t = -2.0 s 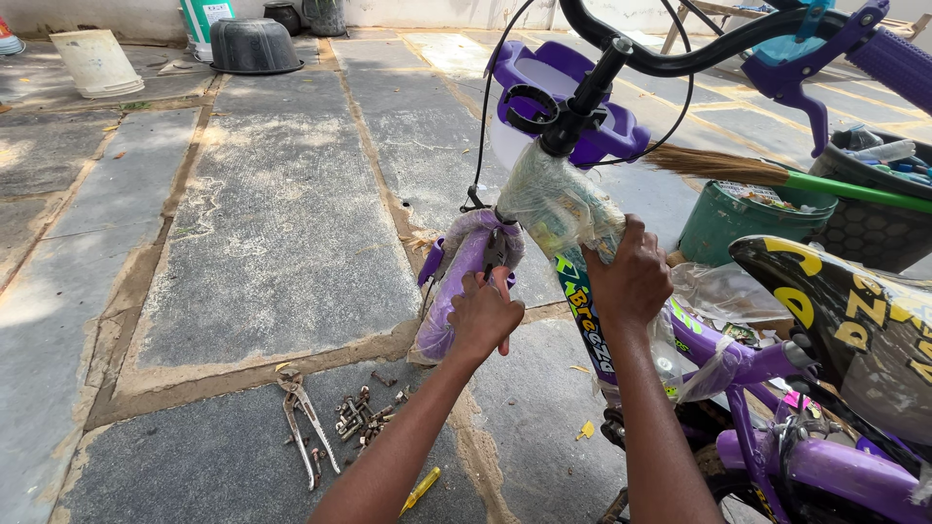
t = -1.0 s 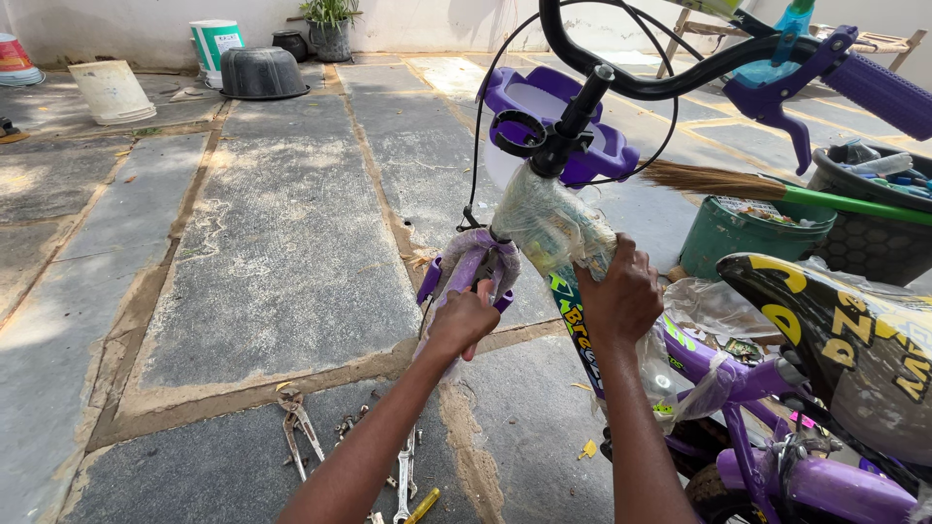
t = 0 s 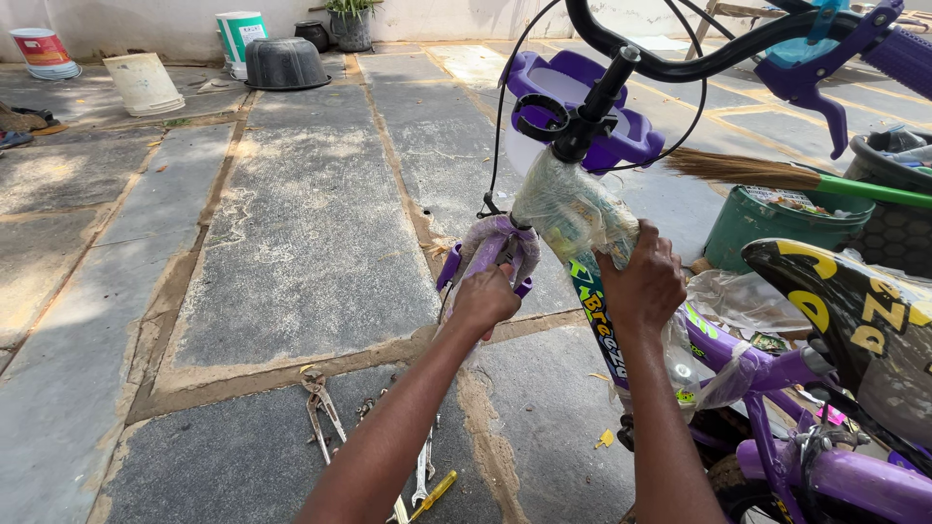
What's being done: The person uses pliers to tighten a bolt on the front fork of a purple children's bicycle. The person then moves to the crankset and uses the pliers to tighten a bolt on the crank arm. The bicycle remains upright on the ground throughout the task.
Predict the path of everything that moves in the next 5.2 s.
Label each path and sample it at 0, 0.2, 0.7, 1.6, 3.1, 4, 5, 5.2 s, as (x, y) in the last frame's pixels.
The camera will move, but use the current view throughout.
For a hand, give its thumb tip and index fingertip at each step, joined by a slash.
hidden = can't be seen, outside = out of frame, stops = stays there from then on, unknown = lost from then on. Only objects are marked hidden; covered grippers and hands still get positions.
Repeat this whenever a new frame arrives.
pink-handled pliers: (499, 279) (498, 278) (500, 279) (496, 301) (507, 298) (518, 299) (519, 293) (517, 287)
left hand: (496, 300)/(502, 273) (493, 298)/(503, 273) (503, 298)/(506, 269) (503, 291)/(508, 297) (510, 295)/(519, 287) (520, 286)/(527, 288) (520, 264)/(544, 280) (519, 260)/(539, 278)
right hand: (596, 253)/(642, 227) (596, 256)/(642, 227) (597, 258)/(644, 228) (598, 258)/(643, 223) (602, 257)/(646, 218) (609, 264)/(664, 225) (490, 314)/(546, 286) (483, 309)/(545, 282)

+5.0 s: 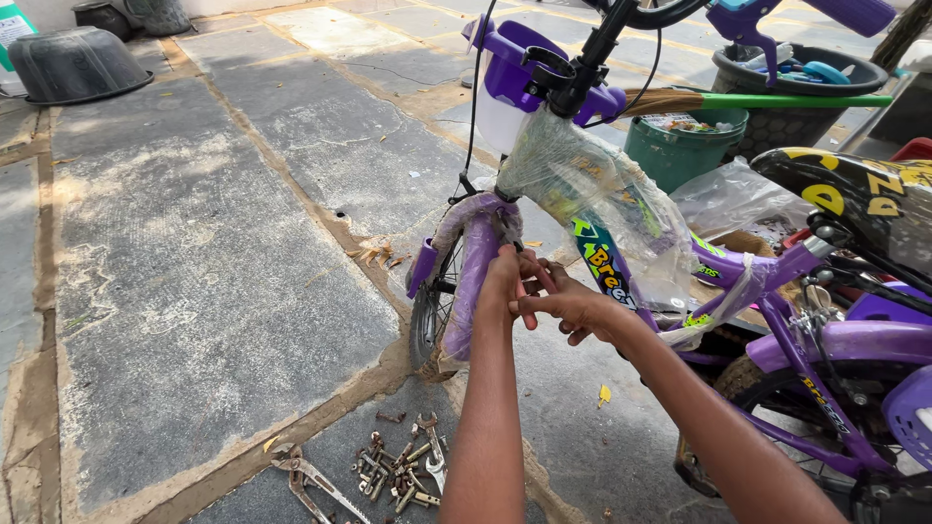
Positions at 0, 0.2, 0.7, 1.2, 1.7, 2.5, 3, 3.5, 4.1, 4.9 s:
pink-handled pliers: (523, 277) (521, 271) (513, 272) (500, 268) (508, 267) (516, 259) (516, 260) (515, 256) (514, 262) (549, 275)
left hand: (509, 246)/(535, 256) (509, 244)/(533, 256) (526, 248)/(522, 252) (518, 243)/(516, 243) (525, 249)/(548, 249) (497, 231)/(530, 246) (493, 235)/(509, 250) (499, 232)/(512, 255) (499, 237)/(515, 252) (565, 273)/(566, 277)
right hand: (518, 309)/(549, 263) (510, 307)/(547, 259) (504, 298)/(538, 258) (485, 296)/(528, 239) (498, 297)/(545, 239) (506, 288)/(548, 250) (502, 291)/(542, 248) (504, 278)/(507, 283) (498, 279)/(515, 287) (547, 319)/(577, 280)

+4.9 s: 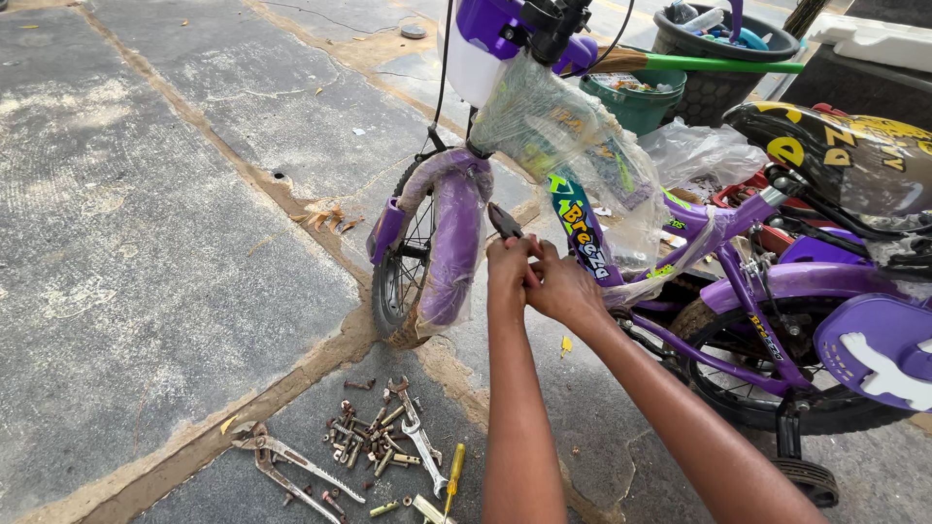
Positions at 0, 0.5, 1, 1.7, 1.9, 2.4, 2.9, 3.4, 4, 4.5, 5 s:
pink-handled pliers: (517, 242) (560, 282) (545, 289) (574, 359) (589, 356) (635, 376) (641, 383) (640, 382) (624, 372) (614, 370) (614, 373)
left hand: (532, 238)/(532, 243) (569, 274)/(579, 282) (543, 274)/(555, 289) (574, 339)/(583, 343) (583, 344)/(606, 347) (625, 374)/(620, 376) (634, 383)/(621, 379) (646, 370)/(601, 367) (651, 403)/(599, 385) (639, 394)/(585, 363) (628, 398)/(587, 359)
right hand: (519, 285)/(544, 245) (566, 311)/(589, 288) (540, 309)/(572, 302) (592, 362)/(596, 356) (607, 349)/(609, 351) (669, 414)/(657, 413) (674, 422)/(658, 420) (661, 432)/(651, 418) (627, 440)/(622, 422) (605, 419)/(597, 429) (602, 422)/(599, 434)

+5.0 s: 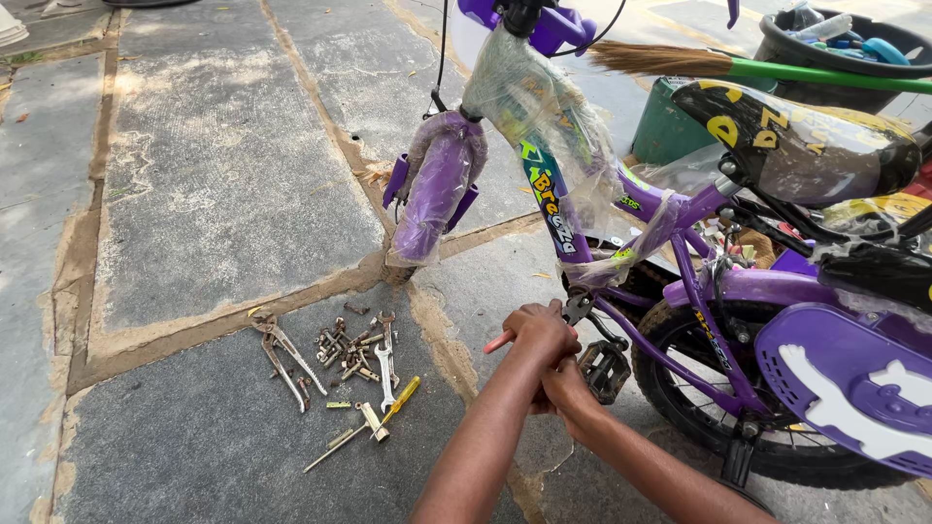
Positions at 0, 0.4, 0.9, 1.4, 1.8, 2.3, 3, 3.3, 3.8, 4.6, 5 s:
pink-handled pliers: (562, 325) (560, 325) (556, 325) (553, 326) (550, 315) (550, 312) (562, 330) (566, 328) (576, 328) stops
left hand: (572, 350)/(550, 314) (560, 374)/(545, 312) (534, 392)/(525, 304) (534, 376)/(527, 312) (523, 359)/(528, 298) (518, 352)/(532, 298) (548, 389)/(531, 325) (568, 388)/(530, 330) (595, 392)/(537, 333) (579, 404)/(543, 336) (568, 403)/(546, 330)
right hand: (533, 359)/(530, 370) (528, 360)/(521, 377) (540, 350)/(525, 369) (609, 374)/(611, 329) (617, 385)/(599, 338) (613, 390)/(592, 342) (612, 386)/(594, 343) (609, 385)/(594, 342) stops

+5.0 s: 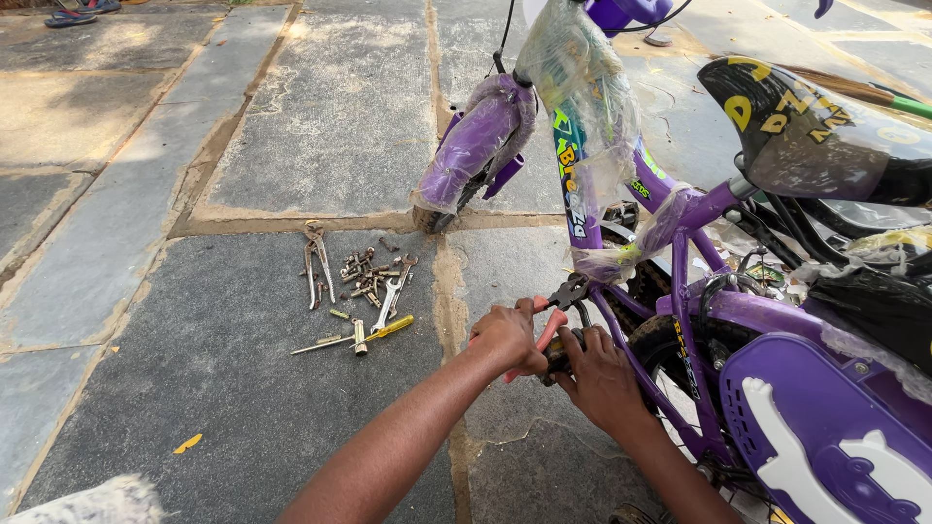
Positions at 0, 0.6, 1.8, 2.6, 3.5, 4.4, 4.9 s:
pink-handled pliers: (550, 316) (525, 305) (528, 303) (543, 303) (552, 306) (534, 303) (532, 295)
left hand: (507, 373)/(522, 304) (494, 346)/(493, 300) (504, 324)/(517, 318) (534, 279)/(512, 305) (528, 311)/(532, 314) (500, 380)/(511, 286) (497, 352)/(508, 276)
right hand: (557, 378)/(566, 331) (561, 376)/(567, 328) (562, 368)/(557, 313) (537, 333)/(539, 337) (553, 320)/(567, 321) (533, 321)/(545, 323) (521, 311)/(529, 318)

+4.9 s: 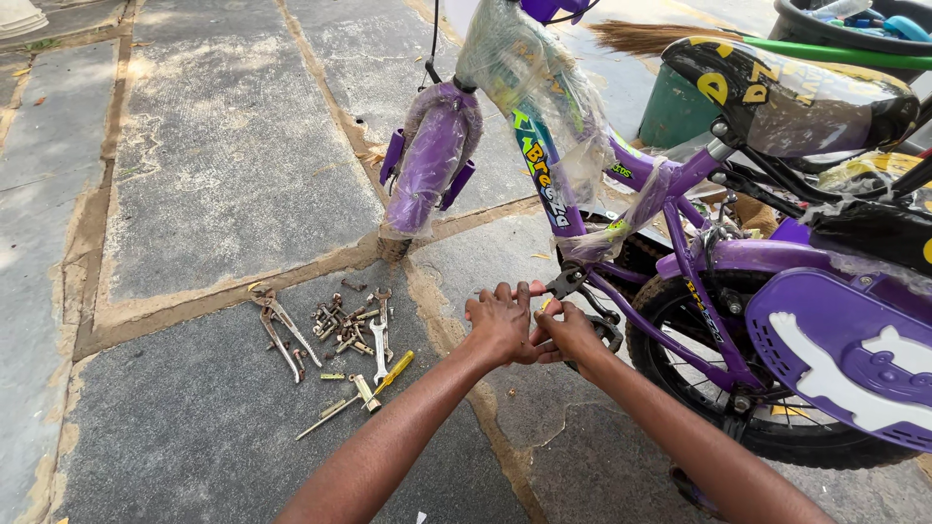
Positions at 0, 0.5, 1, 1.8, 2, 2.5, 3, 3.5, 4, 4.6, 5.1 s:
pink-handled pliers: (545, 295) (540, 293) (525, 288) (538, 287) (536, 291) (548, 308) (553, 306) (554, 307) (559, 312) stops
left hand: (536, 361)/(516, 285) (523, 333)/(519, 277) (521, 337)/(507, 280) (519, 335)/(488, 287) (522, 340)/(487, 290) (549, 363)/(502, 305) (558, 369)/(499, 314) (559, 373)/(497, 316) (573, 378)/(523, 313) (560, 373)/(507, 325) (560, 391)/(512, 339)
right hand: (538, 313)/(545, 317) (535, 312)/(540, 324) (530, 321)/(521, 258) (517, 328)/(512, 274) (520, 331)/(513, 276) (551, 346)/(564, 282) (544, 361)/(588, 305) (551, 368)/(590, 304) (557, 373)/(596, 309) (585, 388)/(588, 328) (585, 388)/(585, 336)

